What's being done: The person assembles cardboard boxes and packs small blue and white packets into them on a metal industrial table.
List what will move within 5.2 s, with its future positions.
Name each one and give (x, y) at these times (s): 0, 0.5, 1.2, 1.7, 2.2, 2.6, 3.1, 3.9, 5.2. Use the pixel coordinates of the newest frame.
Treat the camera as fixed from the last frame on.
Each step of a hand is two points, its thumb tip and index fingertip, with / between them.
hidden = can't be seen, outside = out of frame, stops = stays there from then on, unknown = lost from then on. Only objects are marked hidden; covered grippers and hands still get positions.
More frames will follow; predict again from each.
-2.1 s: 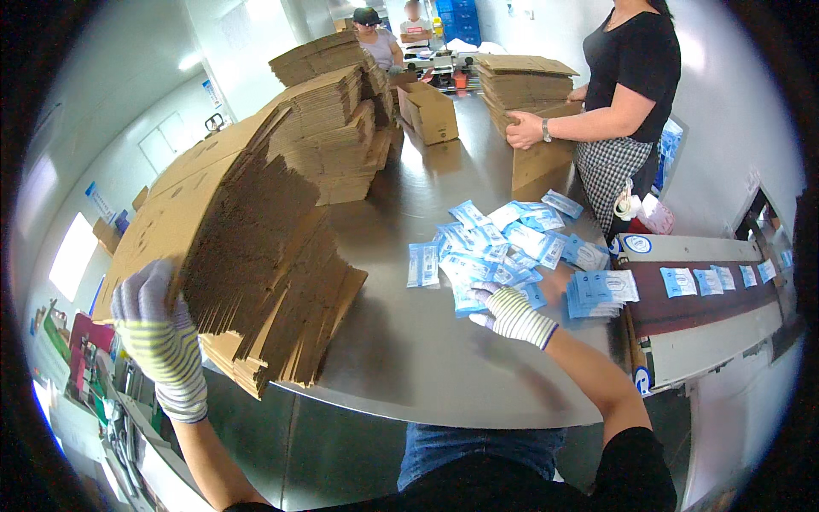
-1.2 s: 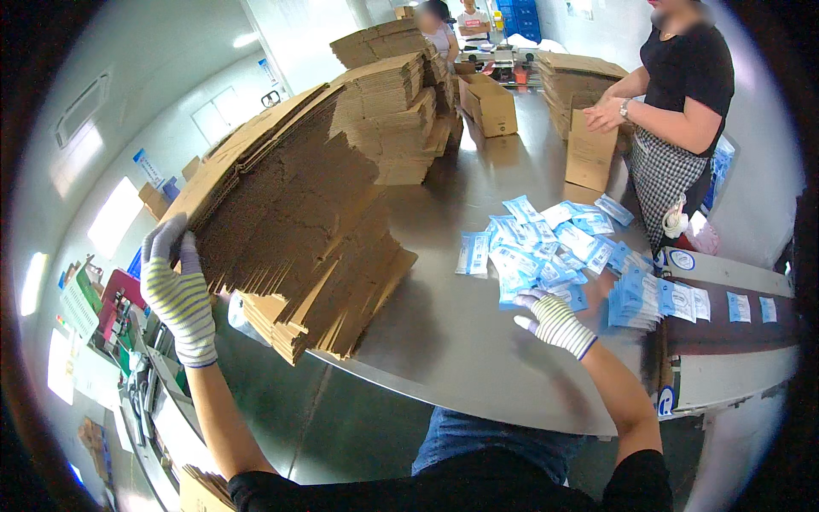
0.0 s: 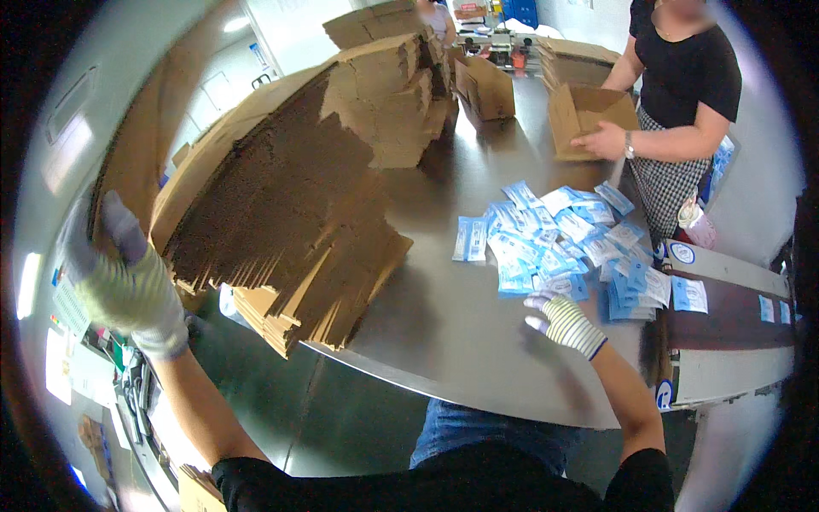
brown cardboard box: (151, 115) (514, 280) (465, 286) (454, 308) (444, 302) (432, 295) (421, 257) (441, 318) (432, 311)
left hand: (107, 201)/(89, 180) (407, 253)/(399, 234) (394, 291)/(391, 253) (396, 325)/(393, 306) (465, 365)/(463, 355) (427, 299)/(433, 291) (370, 286)/(383, 286) (422, 393)/(423, 377) (476, 392)/(480, 380)
right hand: (530, 322)/(529, 303) (654, 233)/(640, 221) (548, 262)/(539, 254) (545, 273)/(540, 266) (499, 303)/(510, 260) (436, 291)/(448, 289) (496, 262)/(519, 222) (530, 321)/(517, 285) (438, 348)/(432, 331)

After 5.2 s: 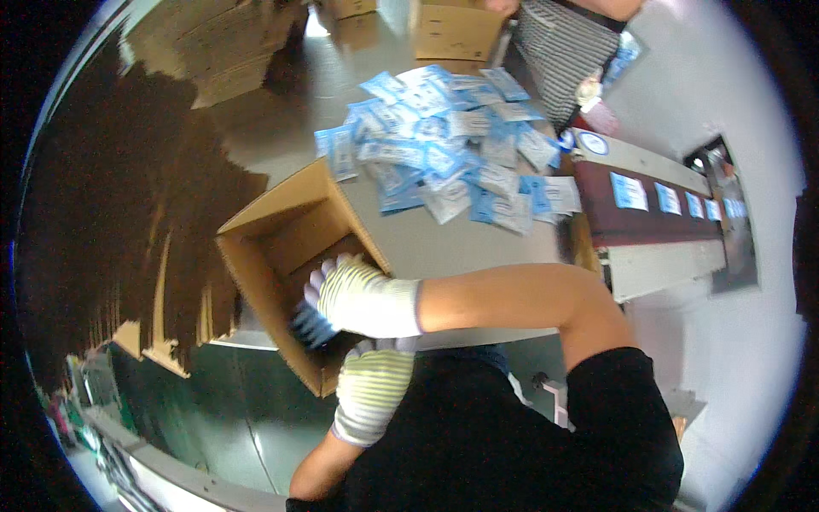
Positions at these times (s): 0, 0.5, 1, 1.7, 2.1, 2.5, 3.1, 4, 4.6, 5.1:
brown cardboard box: (307, 269) (304, 277) (296, 274) (294, 271) (307, 276) (315, 270) (298, 262) (299, 267) (321, 262) (338, 263)
bunch of blue and white packets: (314, 323) (343, 306) stops
bunch of blue and white packets: hidden (558, 193) (558, 193) (492, 253) (410, 209) (287, 273) (318, 270) stops
bunch of blue and white packets: hidden hidden hidden hidden hidden hidden (545, 198) (513, 259) (437, 277) (257, 230)
left hand: (392, 350)/(392, 335) (381, 355)/(380, 322) (370, 342)/(371, 319) (372, 344)/(372, 317) (385, 346)/(383, 320) (392, 344)/(390, 326) (368, 333)/(366, 308) (370, 333)/(371, 316) (384, 343)/(383, 320) (388, 333)/(380, 318)
right hand: (330, 310)/(317, 290) (569, 180)/(565, 160) (579, 186)/(566, 166) (499, 270)/(507, 248) (413, 242)/(425, 207) (317, 276)/(302, 253) (579, 180)/(578, 164) (522, 280)/(533, 249) (456, 289)/(464, 247) (311, 232)/(282, 205)

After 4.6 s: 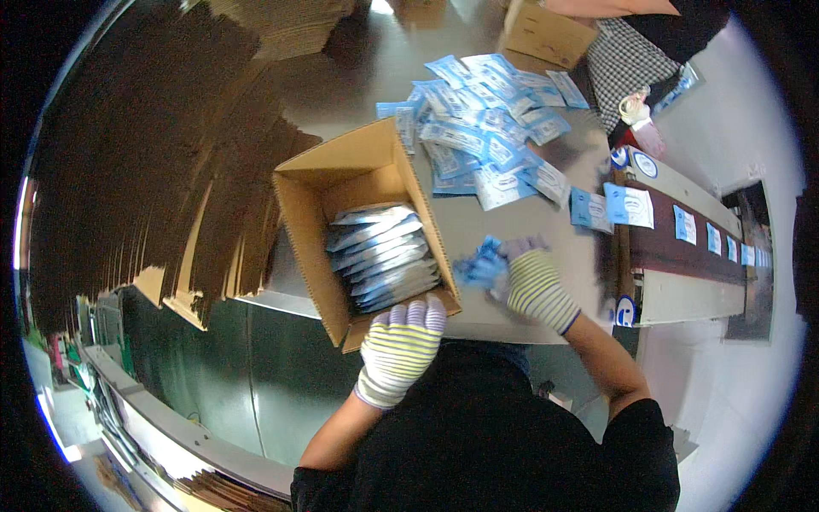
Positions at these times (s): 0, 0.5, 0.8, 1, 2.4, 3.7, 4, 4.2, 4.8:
brown cardboard box: (365, 233) (389, 234) (387, 229) (359, 215) outside stops
brown cardboard box: hidden hidden hidden hidden (483, 179) (323, 218) (333, 202) (379, 202) (346, 204)
bunch of blue and white packets: (484, 266) (320, 184) (333, 226) (326, 204) hidden hidden hidden hidden hidden
bunch of blue and white packets: hidden hidden hidden hidden (652, 191) (652, 191) (652, 191) (652, 191) (598, 206)
left hand: (425, 324)/(429, 300) (432, 315)/(427, 298) (435, 320)/(434, 297) (381, 310)/(382, 281) (282, 231)/(292, 192) (296, 235)/(293, 220) (336, 287)/(333, 268) (303, 296)/(285, 270) (356, 306)/(352, 297)
right hand: (498, 282)/(512, 241) (375, 197)/(349, 164) (354, 209)/(340, 195) (328, 288)/(327, 265) (616, 60)/(612, 47) (398, 163)/(408, 119) (375, 236)/(402, 159) (422, 266)/(422, 225) (617, 218)/(614, 208)

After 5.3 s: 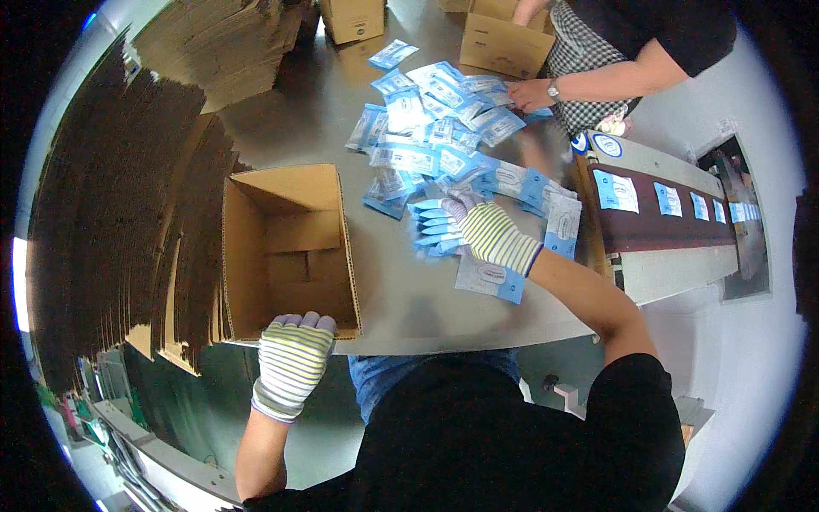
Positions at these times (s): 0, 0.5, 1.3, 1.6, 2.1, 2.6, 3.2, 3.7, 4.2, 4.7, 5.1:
brown cardboard box: (290, 252) (297, 270) (302, 301) (307, 296) (306, 293) (302, 286) (286, 294) (309, 275) (311, 262) (303, 260) (293, 264)
bunch of blue and white packets: (442, 228) (395, 166) (332, 317) stops
bunch of blue and white packets: hidden hidden (453, 204) (485, 284) (553, 202) (490, 289) (311, 270) stops
bunch of blue and white packets: hidden hidden hidden hidden hidden (566, 200) (566, 200) (566, 200) (566, 200) (548, 212) (420, 168)
left hand: (327, 337)/(322, 334) (358, 348)/(351, 341) (374, 368)/(370, 361) (368, 365)/(366, 361) (367, 369)/(358, 355) (377, 359)/(374, 354) (383, 354)/(379, 353) (371, 343)/(363, 334) (361, 335)/(355, 321) stops
right hand: (458, 245)/(444, 201) (409, 205)/(409, 160) (452, 214)/(460, 188) (491, 299)/(499, 274) (576, 207)/(567, 180) (504, 305)/(499, 262) (313, 322)/(283, 289) (597, 197)/(596, 181) (603, 189)/(597, 179) (557, 218)/(556, 200) (431, 191)/(427, 150)

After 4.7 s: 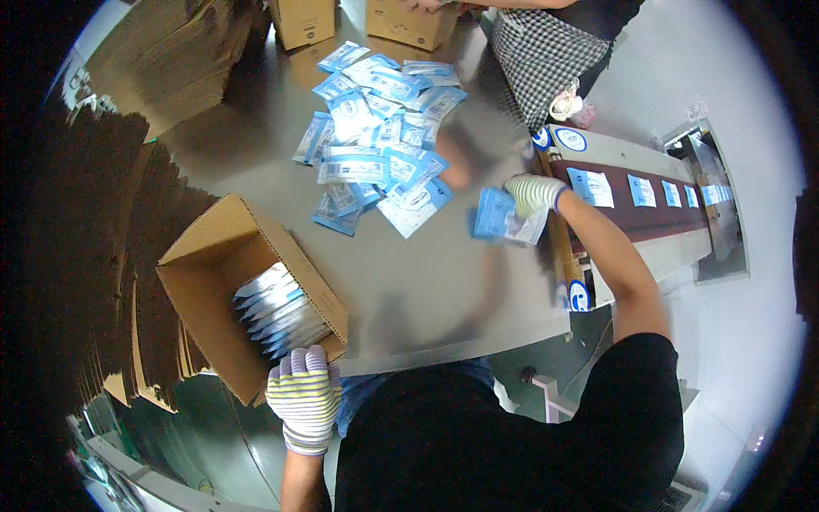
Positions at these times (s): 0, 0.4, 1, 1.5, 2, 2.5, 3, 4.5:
brown cardboard box: (251, 298) (246, 301) (254, 296) (240, 297) (241, 82) (284, 57) stops
bunch of blue and white packets: (505, 216) (366, 185) (213, 205) (237, 278) hidden hidden hidden hidden
left hand: (328, 367)/(317, 352) (326, 366)/(316, 355) (333, 356)/(327, 350) (311, 376)/(302, 355) unknown
right hand: (517, 219)/(515, 199) (381, 204)/(375, 161) (263, 250)/(219, 200) (276, 371)/(259, 331) (246, 104)/(251, 74) (318, 267)/(305, 234) (339, 240)/(326, 200) (360, 231)/(352, 205)

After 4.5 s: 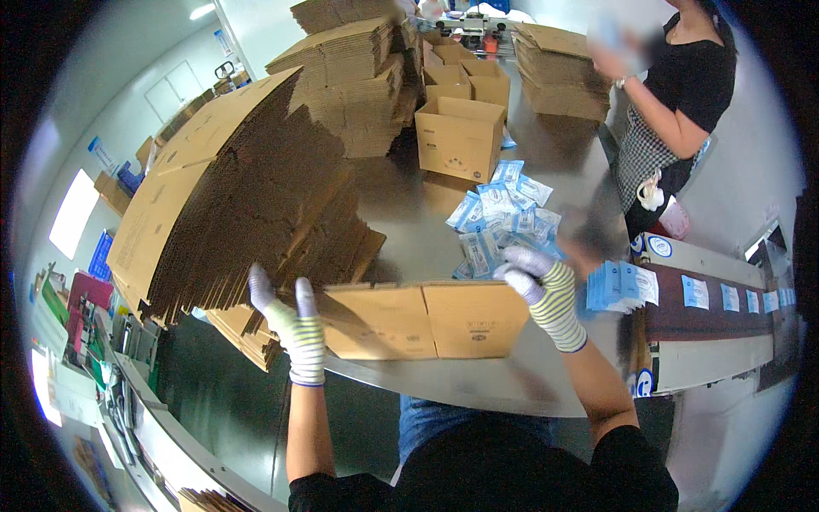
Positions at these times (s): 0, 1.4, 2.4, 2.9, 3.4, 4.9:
brown cardboard box: (416, 320) (454, 323) (437, 297) (398, 296) (402, 291) (410, 304)
bunch of blue and white packets: (614, 287) (614, 287) (614, 287) (614, 287) (580, 286) (475, 264)
left hand: (301, 279)/(275, 266) (431, 421)/(414, 366) (406, 356)/(398, 336) (370, 375)/(372, 359) (392, 364)/(386, 352) (422, 382)/(422, 373)
right hand: (510, 272)/(506, 255) (455, 346)/(463, 327) (425, 320)/(443, 261) (454, 326)/(441, 293) (588, 304)/(591, 281) (470, 314)/(454, 284)

